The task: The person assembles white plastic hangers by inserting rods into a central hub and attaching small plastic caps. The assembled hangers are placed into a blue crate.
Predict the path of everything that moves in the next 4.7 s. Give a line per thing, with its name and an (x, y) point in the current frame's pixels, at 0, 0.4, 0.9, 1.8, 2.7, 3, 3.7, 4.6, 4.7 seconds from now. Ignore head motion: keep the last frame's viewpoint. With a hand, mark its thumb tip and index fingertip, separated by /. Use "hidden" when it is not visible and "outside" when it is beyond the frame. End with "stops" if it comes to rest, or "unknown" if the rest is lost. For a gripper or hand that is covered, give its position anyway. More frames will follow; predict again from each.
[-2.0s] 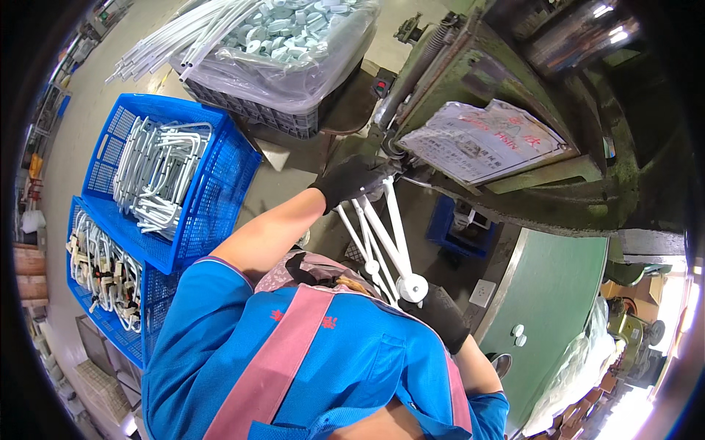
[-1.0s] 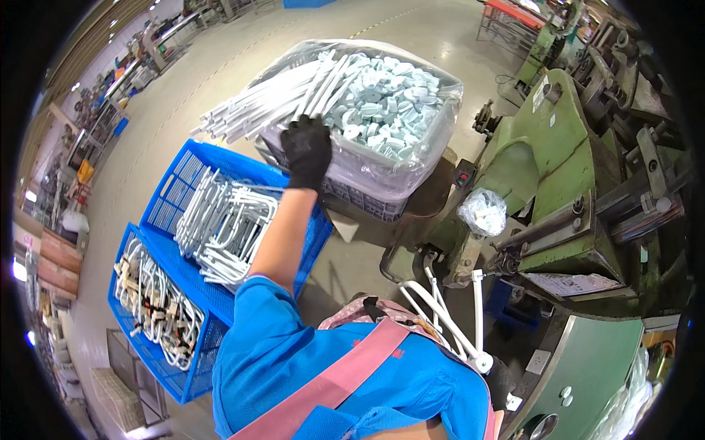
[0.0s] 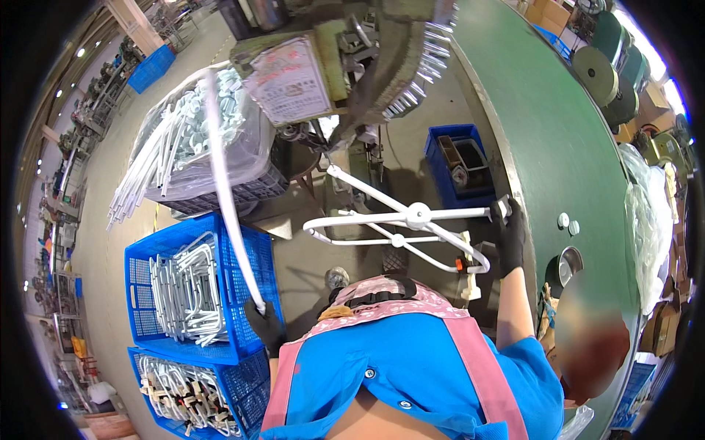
white folding tube frame: (410, 221) (412, 211) (410, 216) (409, 232) (397, 231) (386, 225) stops
long white rod: (224, 192) (316, 229) (386, 212) (386, 204) (404, 210) (411, 201) (418, 214) (398, 213) (399, 212)
left hand: (267, 303)/(258, 300) (289, 336)/(280, 331) (287, 277)/(289, 262) (286, 193)/(292, 190) (323, 210)/(326, 191) (329, 190)/(330, 172) (339, 176)/(343, 166) (326, 178)/(331, 157) (326, 178)/(331, 158)
right hand: (495, 206)/(508, 200) (495, 186)/(486, 180) (495, 182)/(486, 175) (492, 214)/(486, 204) (427, 212)/(434, 189) (375, 201)/(370, 180) (376, 195)/(380, 186) (417, 251)/(420, 217) (416, 253)/(420, 218)

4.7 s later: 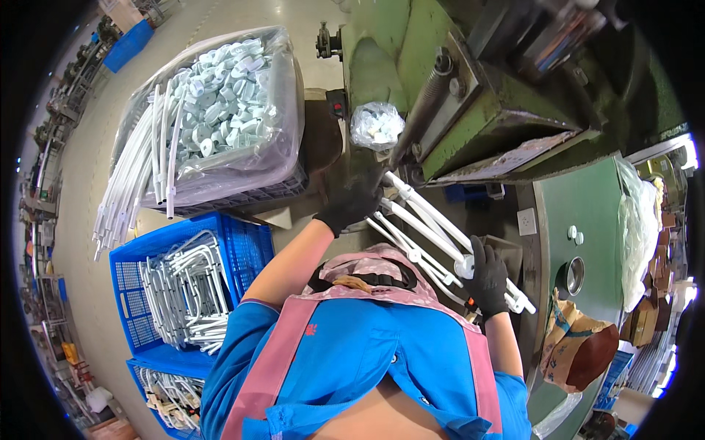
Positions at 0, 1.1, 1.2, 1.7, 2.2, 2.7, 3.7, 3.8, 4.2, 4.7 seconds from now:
white folding tube frame: (443, 249) (387, 345) (384, 360) outside outside outside outside outside outside outside
long white rod: (457, 233) (376, 292) (356, 300) outside outside outside outside outside outside outside
left hand: (379, 190)/(385, 167) (417, 319)/(413, 305) (422, 337)/(408, 326) (395, 410)/(360, 439) outside unknown
right hand: (464, 268)/(474, 238) (423, 294)/(402, 272) (405, 301)/(385, 281) outside outside outside outside outside outside outside

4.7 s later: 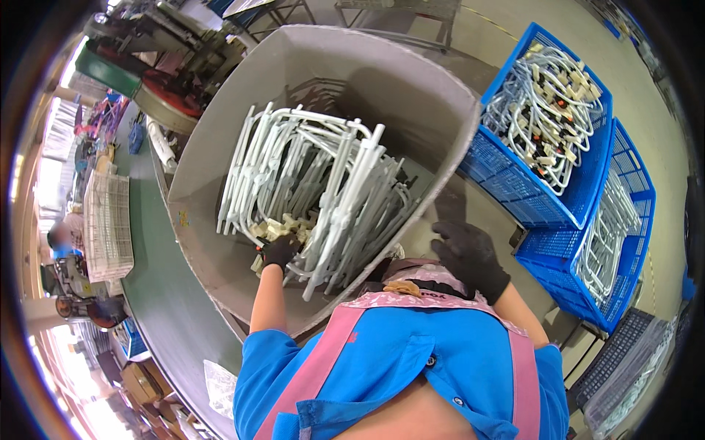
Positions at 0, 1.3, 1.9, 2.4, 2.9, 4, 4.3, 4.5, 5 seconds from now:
white folding tube frame: (303, 189) (496, 100) hidden hidden hidden hidden hidden hidden hidden
white U-shaped tube with orange and cream clip: hidden (571, 130) (581, 142) (609, 180) (624, 220) (667, 251) (608, 399) outside outside
white U-shaped tube with end brackets: hidden hidden hidden (577, 257) (574, 254) (595, 353) (562, 389) (528, 414) outside
left hand: (298, 242)/(294, 238) (576, 156)/(575, 144) (578, 161)/(568, 159) (607, 199)/(599, 201) (629, 224)/(621, 221) (645, 242)/(645, 238) (618, 362)/(624, 363) (585, 404)/(584, 407) (557, 431)/(554, 432)
right hand: (436, 247)/(437, 233) (585, 275)/(585, 275) (588, 282)/(583, 284) (573, 271)/(573, 265) (562, 274)/(563, 274) (579, 400)/(578, 405) (537, 434)/(535, 439) outside outside

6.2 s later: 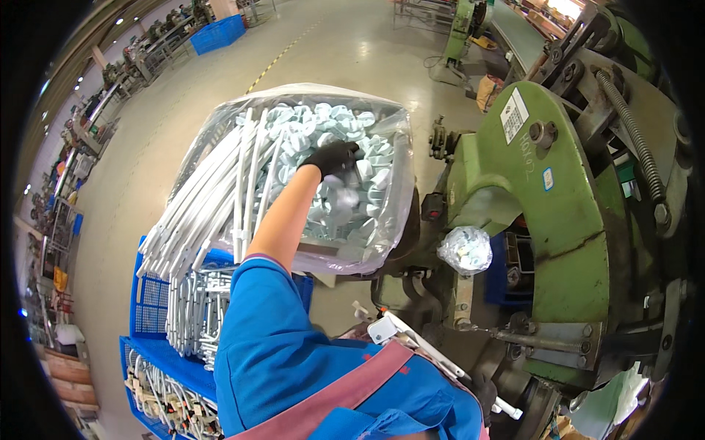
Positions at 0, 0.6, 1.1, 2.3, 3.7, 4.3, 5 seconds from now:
white U-shaped tube with orange and cream clip: (438, 357) (438, 350) (440, 353) (473, 379) (462, 319) (457, 315) (457, 315)
white U-shaped tube with end brackets: (424, 346) (418, 340) (425, 344) (454, 391) (445, 345) (443, 334) (451, 332)
round plastic hub half: hidden hidden (306, 140) (468, 313) stops
round plastic hub half: hidden hidden hidden (464, 337) hidden hidden (382, 324)
left hand: (360, 163)/(359, 154) (297, 129)/(293, 120) (311, 149)/(305, 131) (484, 325)/(469, 327) (410, 330)/(403, 317) (410, 330)/(403, 319) (389, 314)/(393, 303)
right hand: (457, 382)/(469, 379) (458, 372)/(461, 368) (460, 380)/(459, 374) (498, 396)/(497, 390) (498, 330)/(493, 323) (496, 331)/(490, 322) (491, 351)/(496, 339)

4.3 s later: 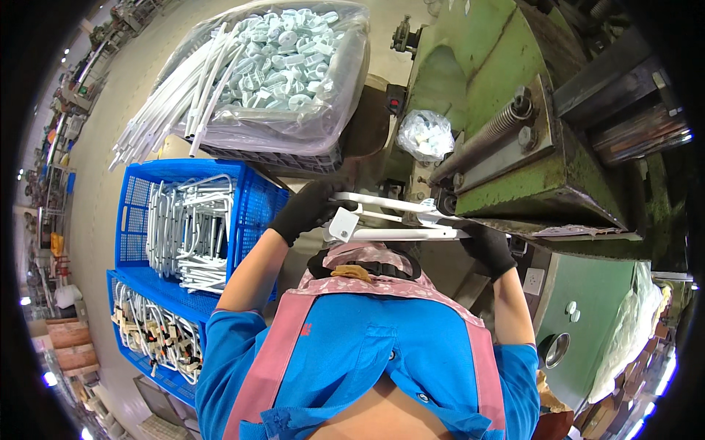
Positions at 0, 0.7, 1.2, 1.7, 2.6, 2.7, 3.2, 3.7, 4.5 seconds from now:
white U-shaped tube with end brackets: (402, 234) (399, 216) (427, 206) (431, 201) (428, 213) (427, 212) (425, 211) (428, 209) (431, 214)
round plastic hub half: hidden (330, 210) (330, 211) (329, 212) (396, 279) (403, 286) (409, 285) (429, 208) (427, 211)
left hand: (353, 210)/(349, 200) (338, 199)/(343, 189) (345, 198)/(349, 186) (344, 199)/(348, 190) (399, 288)/(406, 271) (401, 298)/(411, 282) (407, 305)/(433, 287) (427, 225)/(435, 198) (405, 207)/(416, 178)
right hand: (463, 239)/(456, 227) (447, 246)/(453, 231) (456, 230)/(458, 218) (448, 262)/(455, 227) (438, 255)/(444, 221) (439, 255)/(444, 220) (439, 250)/(443, 219) (439, 250)/(446, 222) (465, 269)/(472, 265)

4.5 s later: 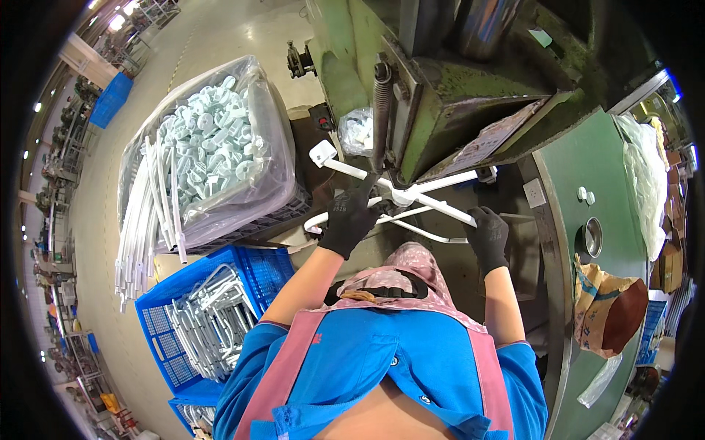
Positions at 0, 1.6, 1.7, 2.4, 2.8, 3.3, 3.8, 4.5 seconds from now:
white U-shaped tube with orange and cream clip: (394, 197) (365, 263) (365, 262) (353, 265) (352, 260) (337, 261) (331, 268) (336, 268)
white U-shaped tube with end brackets: (408, 195) (362, 281) (362, 280) (351, 276) (353, 261) (339, 260) (319, 271) (342, 270)
round plastic hub half: (402, 195) (350, 289) (350, 289) (344, 277) (352, 262) (336, 260) hidden hidden
long white rod: (175, 203) (175, 203) (175, 203) (175, 203) (168, 208) (180, 220) (308, 238) (342, 239)
left hand: (382, 203)/(375, 173) (351, 307)/(326, 299) (351, 306)/(326, 298) (339, 300)/(319, 285) (218, 248)/(207, 240) (191, 264)/(204, 260) (354, 252)/(356, 240) (321, 229)/(331, 223)
right hand: (466, 222)/(469, 214) (405, 186)/(402, 185) (405, 186)/(402, 185) (409, 190)/(406, 197) (422, 185)/(417, 191) (416, 224)/(410, 219) (360, 246)/(348, 251) (463, 246)/(458, 228)

